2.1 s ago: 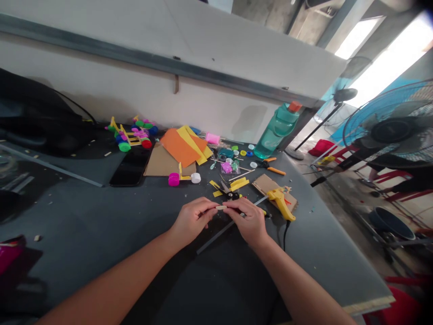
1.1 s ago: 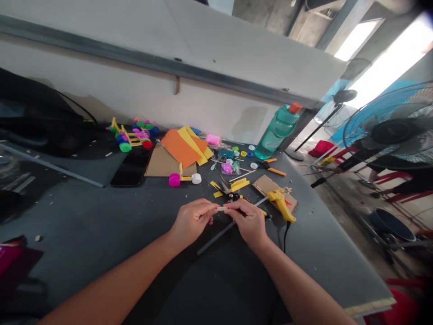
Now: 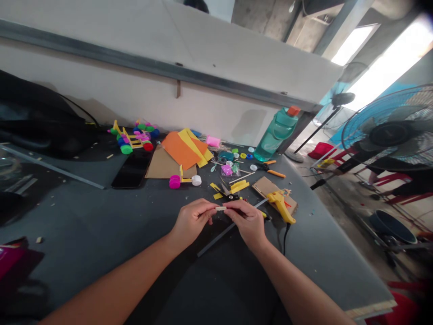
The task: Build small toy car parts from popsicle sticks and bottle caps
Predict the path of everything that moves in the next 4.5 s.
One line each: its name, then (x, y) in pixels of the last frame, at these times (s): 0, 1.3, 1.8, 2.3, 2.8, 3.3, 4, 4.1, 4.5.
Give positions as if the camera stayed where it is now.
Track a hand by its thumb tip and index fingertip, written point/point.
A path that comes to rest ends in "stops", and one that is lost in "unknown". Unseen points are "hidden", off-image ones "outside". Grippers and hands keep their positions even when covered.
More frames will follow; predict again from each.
yellow hot glue gun: (280, 205) (284, 196) (280, 197) (260, 168) (231, 169) (204, 182) (200, 182) stops
short popsicle stick piece: (221, 209) (205, 194) (205, 192) (199, 187) (183, 178) (182, 182) hidden hidden hidden
left hand: (216, 210)/(221, 209) (201, 196)/(202, 194) (201, 194)/(202, 192) (193, 189)/(195, 186) (189, 185)/(192, 183) (180, 186)/(182, 185) stops
right hand: (226, 209)/(223, 206) (282, 200)/(290, 196) (282, 206)/(285, 200) (251, 181)/(254, 177) (223, 179)/(220, 182) (199, 190)/(200, 196) (197, 191)/(199, 201) stops

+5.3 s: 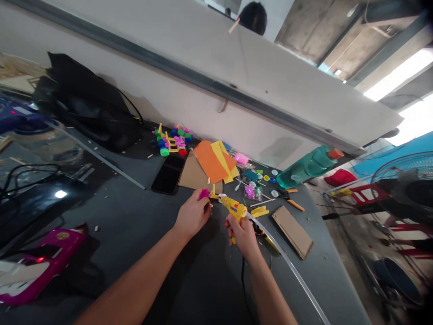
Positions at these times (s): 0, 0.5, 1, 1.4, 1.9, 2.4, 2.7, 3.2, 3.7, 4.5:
yellow hot glue gun: (235, 209) (235, 210) (246, 215) (253, 221) stops
right hand: (228, 214)/(227, 225) (228, 216)/(227, 225) (239, 219)/(233, 224) (245, 227)/(237, 233) (245, 229)/(236, 238) stops

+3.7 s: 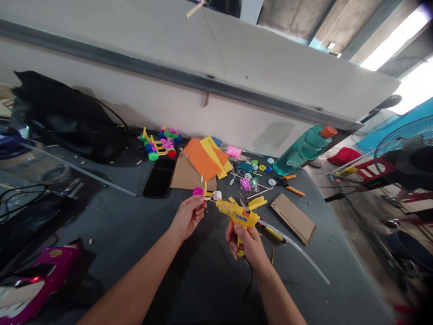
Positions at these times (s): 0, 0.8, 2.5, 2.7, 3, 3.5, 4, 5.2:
yellow hot glue gun: (241, 217) (241, 216) (275, 206) (286, 206) (298, 206) (295, 219) (296, 224) (296, 224)
short popsicle stick piece: (208, 199) (208, 199) (212, 201) (212, 201) (207, 197) (213, 202) (214, 205) (217, 188)
left hand: (205, 199)/(204, 201) (206, 200)/(205, 202) (210, 202)/(209, 203) (211, 202)/(210, 203) (204, 199)/(203, 198) (210, 205)/(210, 201) (215, 211)/(215, 207) (199, 195)/(199, 187)
right hand: (234, 224)/(230, 236) (236, 222)/(231, 234) (268, 214)/(258, 206) unknown

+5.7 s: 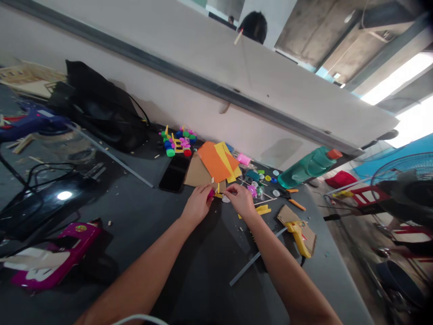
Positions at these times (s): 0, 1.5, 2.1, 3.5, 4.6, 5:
short popsicle stick piece: (225, 192) (228, 197) stops
yellow stick frame with pink and white bottle cap wheels: (218, 195) (223, 203) (226, 206) stops
left hand: (211, 198)/(215, 187) (222, 215)/(222, 205) (225, 220)/(224, 207) (225, 197)/(232, 193) (227, 200)/(231, 198) (225, 196)/(233, 194)
right hand: (225, 191)/(226, 192) (230, 196)/(229, 199) (231, 198)/(230, 200) stops

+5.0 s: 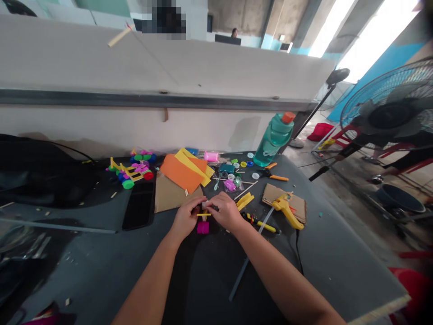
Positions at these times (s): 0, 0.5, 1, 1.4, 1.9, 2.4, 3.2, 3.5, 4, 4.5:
right hand: (207, 206)/(205, 208) (207, 207)/(205, 210) (206, 207)/(205, 210) (213, 203)/(208, 200) (211, 206)/(206, 206) (209, 207)/(205, 208) (206, 208)/(204, 210) (206, 208)/(205, 210) (209, 207)/(203, 203) (214, 204)/(208, 202)

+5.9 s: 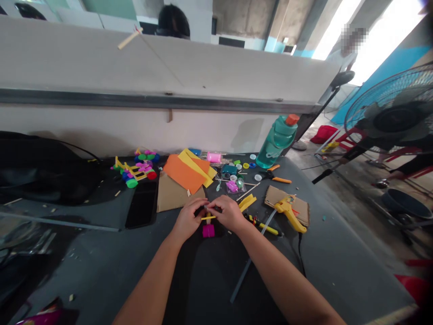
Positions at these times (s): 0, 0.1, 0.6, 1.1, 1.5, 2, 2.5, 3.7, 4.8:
yellow stick frame with pink and white bottle cap wheels: (208, 219) (209, 220) (208, 220) (208, 220) (208, 220) (206, 219) (203, 207) stops
left hand: (206, 209)/(210, 204) (206, 209)/(210, 204) (206, 209)/(210, 204) (207, 209)/(210, 204) (203, 209)/(208, 200) (197, 204)/(197, 193) (184, 198)/(186, 193) (191, 204)/(196, 197) (192, 208)/(197, 197)
right hand: (209, 209)/(207, 210) (209, 209)/(208, 210) (209, 209)/(208, 211) (209, 209)/(208, 211) (215, 205)/(207, 200) (215, 211)/(204, 206) (216, 210)/(212, 203) (213, 205)/(208, 205) (218, 208)/(211, 198)

